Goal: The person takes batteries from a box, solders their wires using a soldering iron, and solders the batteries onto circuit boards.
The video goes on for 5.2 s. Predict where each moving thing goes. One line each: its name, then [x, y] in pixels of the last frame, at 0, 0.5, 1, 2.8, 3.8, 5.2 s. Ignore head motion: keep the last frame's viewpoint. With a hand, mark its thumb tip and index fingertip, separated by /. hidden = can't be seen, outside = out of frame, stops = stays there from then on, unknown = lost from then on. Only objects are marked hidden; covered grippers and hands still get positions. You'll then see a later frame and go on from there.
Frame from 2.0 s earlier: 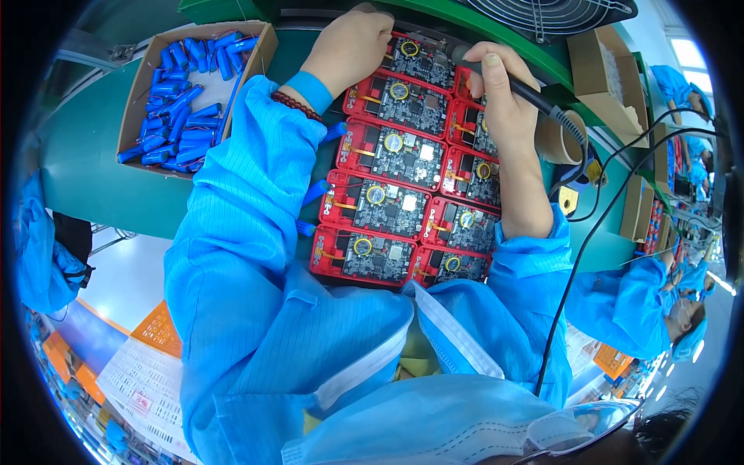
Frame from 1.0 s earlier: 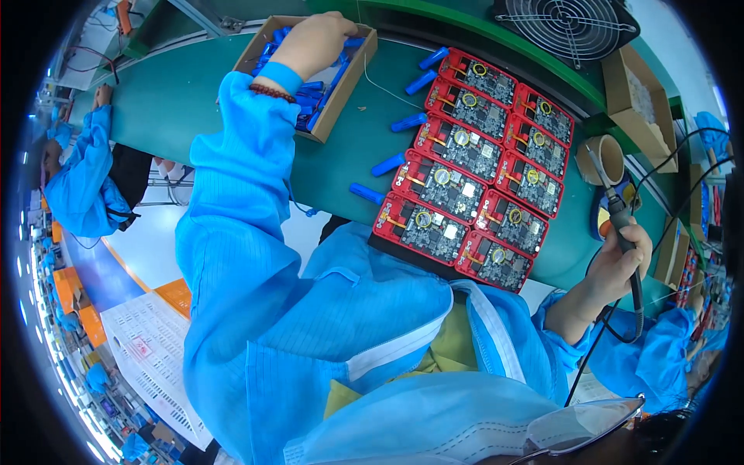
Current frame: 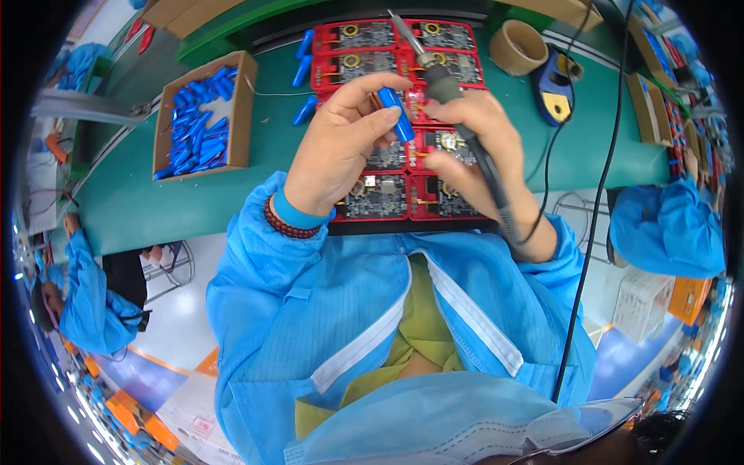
soldering iron: [453, 107] [476, 124] [487, 131] [621, 62] [517, 219] [516, 217]
blue cylindrical battery: [395, 114] [448, 130] [427, 183] hidden hidden hidden
left hand: [394, 111]/[403, 86] [427, 124]/[433, 115] [439, 138]/[439, 138] [375, 176]/[373, 177] [425, 179]/[427, 175] [424, 181]/[427, 179]
right hand: [428, 153]/[439, 114] [450, 141]/[461, 112] [452, 141]/[464, 112] [592, 40]/[585, 27] [504, 224]/[500, 215] [501, 222]/[498, 214]

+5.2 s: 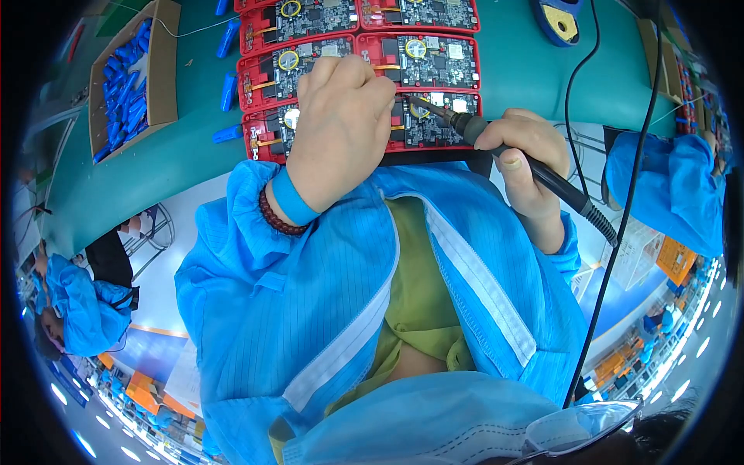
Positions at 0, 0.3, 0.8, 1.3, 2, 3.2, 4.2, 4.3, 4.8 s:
soldering iron: [511, 151] [517, 157] [554, 96] [593, 81] [584, 90] [604, 113] [614, 127] [613, 130] [612, 119]
left hand: [384, 102]/[387, 99] [384, 102]/[386, 98] [390, 103]/[391, 97] [244, 83]/[242, 73] [318, 121]/[338, 99] [418, 70]/[447, 53] unknown
right hand: [491, 157]/[486, 145] [504, 167]/[495, 147] [567, 118]/[537, 77] [616, 109]/[589, 62] [598, 102]/[575, 64] [607, 125]/[594, 89] [618, 139]/[605, 111] [619, 140]/[605, 112] [617, 131]/[604, 102]

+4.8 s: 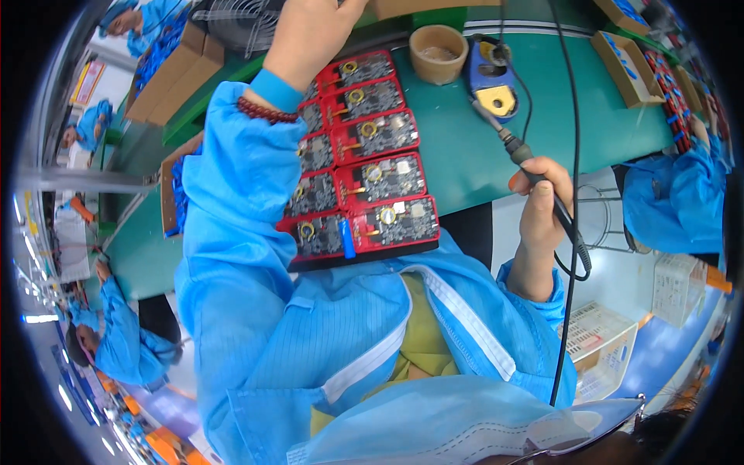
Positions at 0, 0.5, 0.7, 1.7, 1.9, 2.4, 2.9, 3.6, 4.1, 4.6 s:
soldering iron: [535, 174] [442, 161] [433, 155] [437, 137] [433, 141] [376, 170] [400, 173] [387, 186] [384, 204] [379, 198]
blue cylindrical battery: hidden hidden hidden hidden hidden [249, 185] [360, 178] [343, 240] hidden hidden
left hand: [358, 5]/outside [135, 247]/[140, 242] [236, 232]/[239, 220] [187, 182]/[187, 175] [197, 183]/[196, 177] [230, 180]/[234, 170] [340, 192]/[348, 167] [334, 204]/[340, 202] [343, 226]/[351, 227] [355, 210]/[358, 209]
right hand: [539, 183]/[526, 162] [447, 169]/[434, 149] [435, 160]/[420, 142] [469, 163]/[445, 132] [457, 165]/[438, 136] [377, 200]/[369, 167] [374, 189]/[370, 162] [363, 203]/[355, 175] [366, 217]/[352, 200] [371, 202]/[353, 192]

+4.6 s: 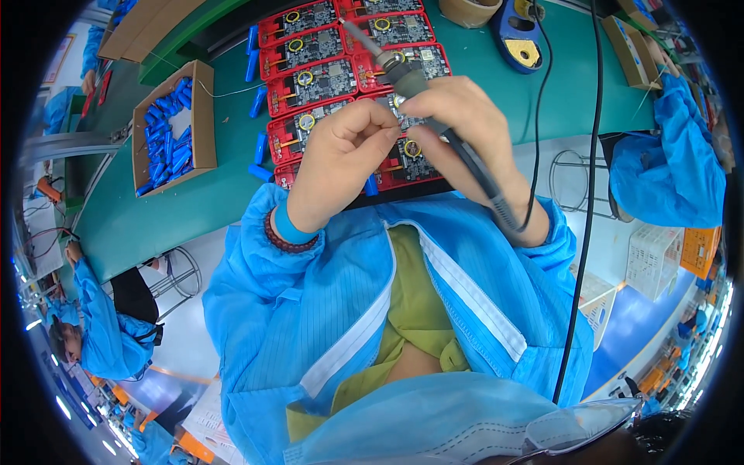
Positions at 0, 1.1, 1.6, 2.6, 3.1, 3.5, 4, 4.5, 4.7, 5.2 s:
soldering iron: [436, 119] outside [496, 89] [473, 109] [476, 107] [473, 106] [488, 103] [521, 71] [517, 73] [513, 78]
left hand: [394, 134]/[397, 134] [309, 74]/[310, 77] [370, 100]/[366, 100] [377, 101]/[374, 101] [377, 101]/[375, 101] [377, 102]/[374, 102] [375, 102]/[376, 99] [287, 89]/[284, 84] [174, 118]/[178, 112] [166, 118]/[160, 107]

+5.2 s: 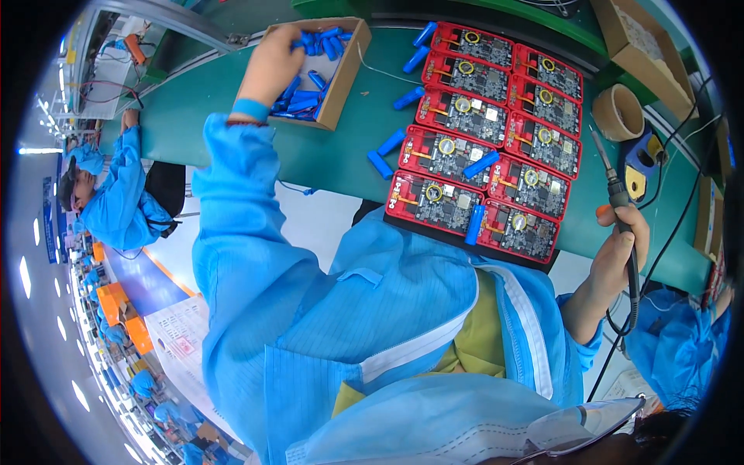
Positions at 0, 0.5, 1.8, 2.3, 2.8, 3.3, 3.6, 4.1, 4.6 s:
soldering iron: [624, 219] [560, 196] [583, 217] [597, 230] [694, 106] [638, 189] [606, 188] [600, 178] [605, 180]
blue cylindrical battery: [299, 43] [508, 166] hidden hidden hidden hidden hidden hidden hidden
left hand: [303, 52]/[303, 39] [502, 156]/[505, 140] [541, 193]/[541, 192] [544, 194]/[544, 196] [525, 143]/[518, 141] [520, 121]/[513, 120] [525, 120]/[518, 120] stops
right hand: [628, 238]/[619, 208] [527, 206]/[549, 175] [559, 203]/[574, 191] [590, 200]/[601, 193] unknown

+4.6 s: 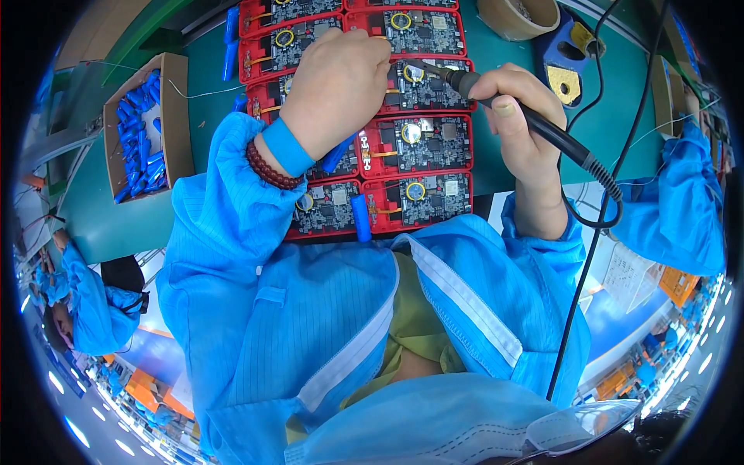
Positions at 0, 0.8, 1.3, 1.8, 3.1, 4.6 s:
soldering iron: [514, 109] [503, 106] [549, 114] [577, 120] [487, 129] [516, 41]
left hand: [381, 62]/[378, 61] [383, 64]/[380, 59] [379, 65]/[379, 56] [201, 71]/[200, 63] [419, 123]/[407, 121] [366, 14]/[363, 16]
right hand: [485, 102]/[479, 93] [471, 100]/[467, 93] [544, 122]/[527, 95] [564, 126]/[565, 117] [451, 133]/[463, 108] [484, 22]/[468, 25]

